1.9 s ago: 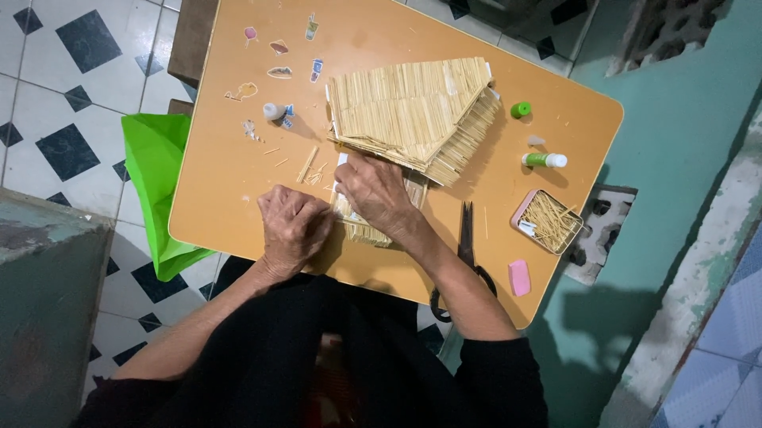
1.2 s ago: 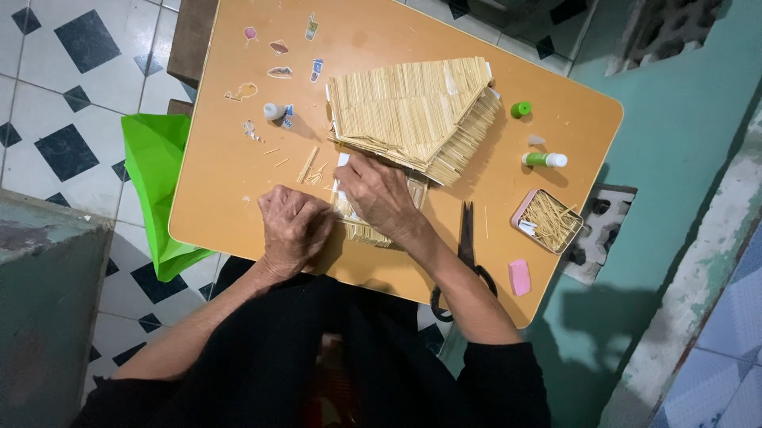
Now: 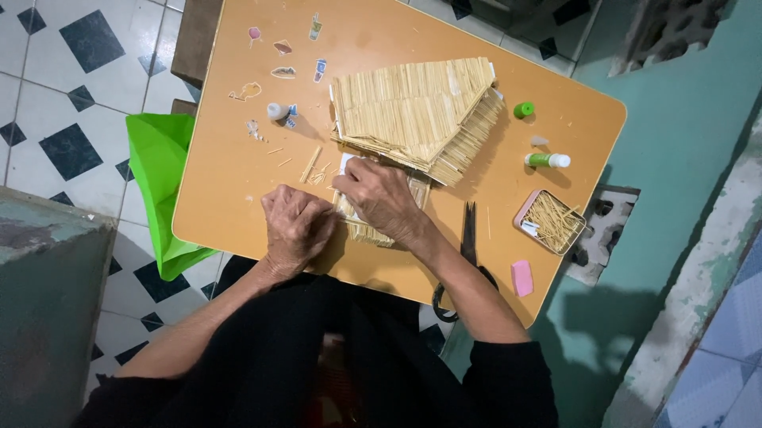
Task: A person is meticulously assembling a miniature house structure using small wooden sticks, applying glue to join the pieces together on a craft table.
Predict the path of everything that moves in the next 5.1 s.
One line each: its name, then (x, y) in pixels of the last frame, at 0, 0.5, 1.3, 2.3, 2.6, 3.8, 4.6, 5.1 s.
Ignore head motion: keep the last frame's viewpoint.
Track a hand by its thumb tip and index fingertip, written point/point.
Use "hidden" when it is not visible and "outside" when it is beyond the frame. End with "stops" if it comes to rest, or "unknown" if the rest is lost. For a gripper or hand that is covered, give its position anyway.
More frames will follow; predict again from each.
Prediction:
left hand: (330, 212)/(327, 215) (333, 213)/(327, 214) (333, 212)/(327, 216) (332, 212)/(327, 212) (332, 210)/(328, 212) (322, 198)/(331, 198) (319, 182)/(334, 177) (332, 179)/(338, 170)
right hand: (348, 179)/(343, 187) (344, 185)/(345, 190) (344, 179)/(350, 186) (355, 184)/(353, 197) (361, 179)/(352, 191) (384, 184)/(366, 184) (388, 188)/(373, 188) (392, 194)/(377, 191)

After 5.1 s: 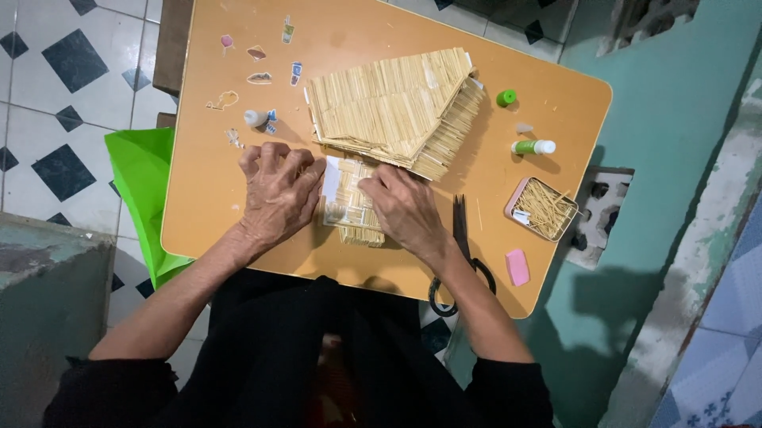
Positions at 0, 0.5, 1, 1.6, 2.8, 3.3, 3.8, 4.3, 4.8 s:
left hand: (315, 181)/(320, 171) (329, 232)/(320, 196) (329, 219)/(324, 200) (329, 217)/(322, 202) (341, 235)/(336, 230) (342, 234)/(338, 230) (340, 235)/(336, 228) (338, 236)/(335, 230) (303, 219)/(304, 219)
right hand: (378, 192)/(362, 190) (402, 245)/(401, 223) (402, 234)/(398, 220) (402, 231)/(398, 218) (367, 246)/(359, 229) (358, 249)/(361, 213) (356, 239)/(355, 223) (357, 239)/(355, 221) (370, 244)/(372, 223)

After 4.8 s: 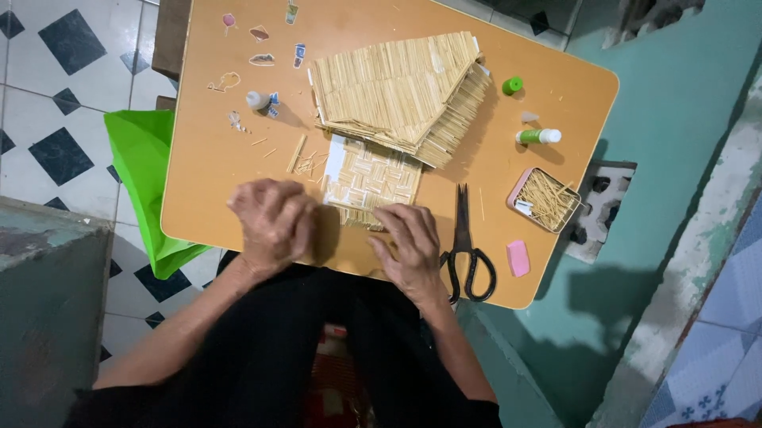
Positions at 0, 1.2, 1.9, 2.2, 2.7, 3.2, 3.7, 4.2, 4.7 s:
left hand: (305, 205)/(306, 205) (312, 156)/(316, 154) (305, 184)/(300, 188) (301, 175)/(302, 181) (287, 181)/(307, 191) (278, 160)/(281, 163) (304, 146)/(294, 146) (263, 146)/(265, 144) (252, 157)/(258, 150)
right hand: (373, 231)/(375, 210) (387, 195)/(377, 185) (331, 165)/(326, 170) (332, 175)/(327, 187) (342, 171)/(333, 173) (332, 166)/(324, 173) (328, 167)/(326, 167) (329, 164)/(322, 165) (294, 150)/(293, 147)

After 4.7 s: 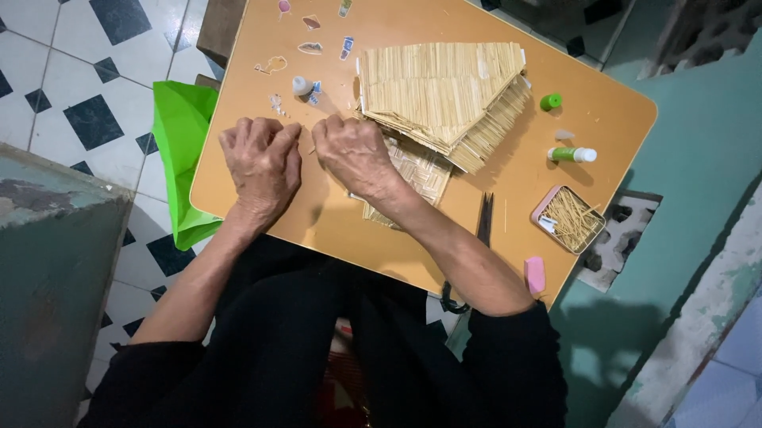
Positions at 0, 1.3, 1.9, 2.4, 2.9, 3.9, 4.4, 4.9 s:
left hand: (290, 141)/(298, 135) (342, 157)/(352, 153) (337, 157)/(339, 135) (350, 166)/(350, 164) (331, 181)/(345, 184) (329, 180)/(335, 175) (325, 174)/(337, 166) (337, 177)/(346, 173)
right hand: (331, 140)/(330, 136) (383, 163)/(386, 165) (382, 163)/(382, 163) (377, 168)/(382, 169) (377, 166)/(380, 168) (380, 171)/(386, 173) stops

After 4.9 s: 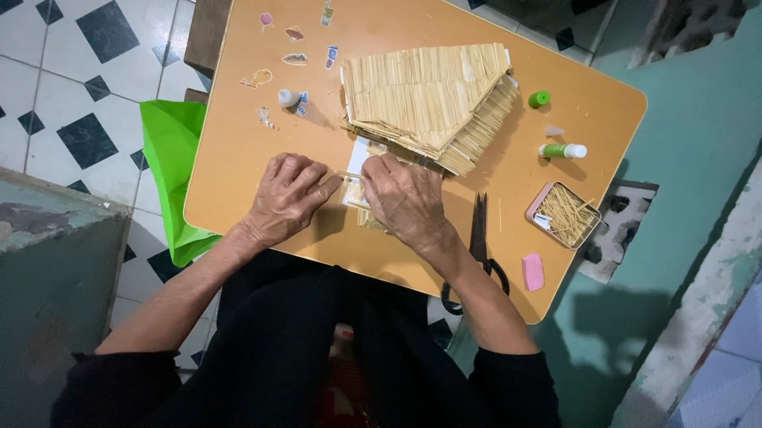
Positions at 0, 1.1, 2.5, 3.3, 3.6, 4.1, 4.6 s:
left hand: (326, 186)/(335, 182) (305, 158)/(320, 142) (297, 174)/(299, 175) (292, 178)/(289, 186) (293, 173)/(298, 178) (273, 177)/(276, 182) (284, 186)/(286, 187)
right hand: (368, 180)/(374, 183) (371, 175)/(372, 174) (335, 163)/(335, 168) (338, 177)/(335, 180) (330, 175)/(325, 171) (315, 181)/(311, 188) (312, 178)/(316, 184)

